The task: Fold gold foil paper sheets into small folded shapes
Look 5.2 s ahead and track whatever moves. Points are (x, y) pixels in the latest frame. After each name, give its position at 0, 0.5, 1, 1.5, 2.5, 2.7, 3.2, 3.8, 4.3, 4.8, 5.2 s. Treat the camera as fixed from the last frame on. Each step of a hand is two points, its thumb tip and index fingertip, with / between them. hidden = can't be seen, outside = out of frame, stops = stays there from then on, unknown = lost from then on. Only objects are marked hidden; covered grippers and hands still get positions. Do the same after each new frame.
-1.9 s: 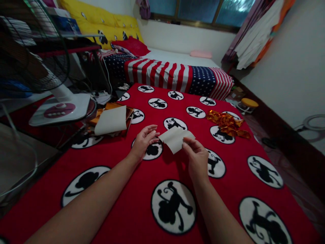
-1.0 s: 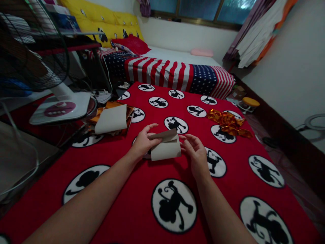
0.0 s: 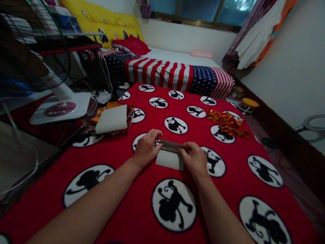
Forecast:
gold foil paper sheet with pale backing: (171, 155) (172, 155) (170, 155) (172, 151) (174, 148) stops
left hand: (161, 143)/(163, 139) (167, 149)/(172, 150) (157, 152)/(171, 150) (163, 155)/(169, 151) (165, 150)/(166, 151) (164, 151)/(166, 151) (162, 149)/(164, 151) (161, 148)/(164, 150) (161, 147)/(162, 150) stops
right hand: (180, 148)/(183, 149) (182, 148)/(186, 143) (187, 165)/(177, 152) (186, 166)/(178, 153) (183, 154)/(183, 156) (183, 153)/(184, 156) (184, 154)/(184, 157) stops

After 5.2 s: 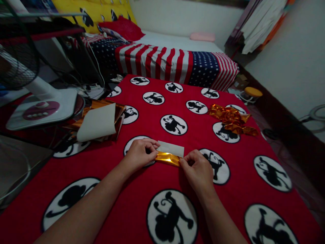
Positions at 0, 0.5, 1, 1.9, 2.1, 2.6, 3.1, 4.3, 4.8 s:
left hand: (156, 152)/(157, 156) (156, 152)/(157, 156) (156, 152)/(156, 156) (156, 152)/(156, 155) (157, 152)/(155, 147) (156, 152)/(158, 152) (167, 151)/(160, 155) stops
right hand: (184, 159)/(185, 164) (183, 158)/(185, 165) (184, 157)/(185, 163) (184, 158)/(186, 163) (183, 158)/(186, 163) (183, 158)/(186, 160) (184, 159)/(181, 159) (167, 169)/(169, 155) (174, 169)/(174, 157)

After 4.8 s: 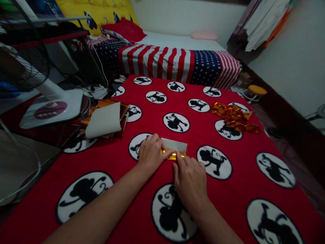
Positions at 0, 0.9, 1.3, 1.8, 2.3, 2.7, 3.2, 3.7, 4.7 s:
gold foil paper sheet with pale backing: (173, 149) (172, 150) (172, 150) (172, 150) (173, 150) (173, 149) (172, 150) (170, 142) (174, 138)
left hand: (172, 149)/(163, 150) (167, 154)/(163, 150) (168, 154)/(163, 150) (168, 155)/(164, 150) (160, 153)/(164, 151) (165, 154)/(163, 151) (163, 155)/(162, 132) (166, 143)/(165, 143) (170, 142)/(169, 145)
right hand: (176, 164)/(176, 153) (163, 170)/(167, 155) (179, 172)/(177, 160) (185, 170)/(183, 159) (176, 170)/(173, 161) (184, 155)/(190, 144) (178, 155)/(181, 148) (178, 149)/(178, 145) (176, 146)/(175, 147)

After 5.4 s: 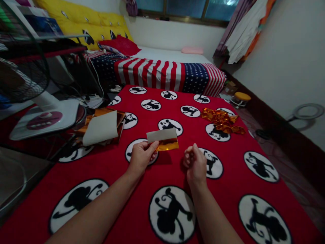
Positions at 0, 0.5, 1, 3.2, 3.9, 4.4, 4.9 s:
gold foil paper sheet with pale backing: (164, 140) (170, 145) (177, 145) (172, 147) (170, 147) stops
left hand: (160, 143)/(157, 150) (175, 154)/(170, 153) (160, 143)/(156, 153) (164, 146)/(161, 158) (170, 151)/(167, 148) (162, 145)/(161, 156) (160, 144)/(160, 152)
right hand: (192, 143)/(188, 152) (176, 148)/(176, 149) (183, 147)/(184, 150) unknown

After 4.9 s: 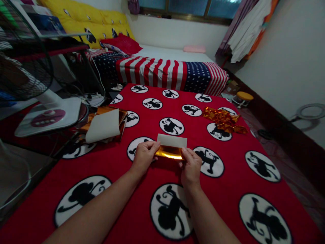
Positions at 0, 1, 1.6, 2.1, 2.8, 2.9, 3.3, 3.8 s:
left hand: (162, 142)/(161, 150) (161, 145)/(161, 149) (165, 146)/(164, 149) (165, 145)/(163, 138) (165, 147)/(162, 135) (165, 147)/(162, 135) (164, 144)/(162, 135) (170, 153)/(168, 143)
right hand: (182, 147)/(181, 154) (180, 147)/(177, 145) (172, 151)/(172, 148) (173, 151)/(173, 147) (174, 150)/(174, 146) (174, 150)/(174, 146) (173, 151)/(174, 147) (169, 154)/(171, 148)

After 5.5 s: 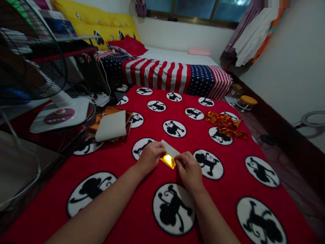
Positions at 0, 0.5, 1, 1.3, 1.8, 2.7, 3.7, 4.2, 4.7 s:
left hand: (162, 152)/(166, 155) (164, 161)/(167, 158) (163, 162)/(166, 161) (166, 169)/(168, 165) (167, 167)/(167, 167) (167, 165)/(167, 165) (167, 168)/(167, 168) (166, 164)/(167, 165) (166, 162)/(166, 165)
right hand: (179, 161)/(175, 161) (177, 168)/(174, 158) (175, 166)/(171, 165) (174, 166)/(171, 166) (175, 166)/(173, 166) (176, 167)/(174, 168) (177, 169)/(174, 169) (176, 167)/(174, 168) (176, 166)/(175, 169)

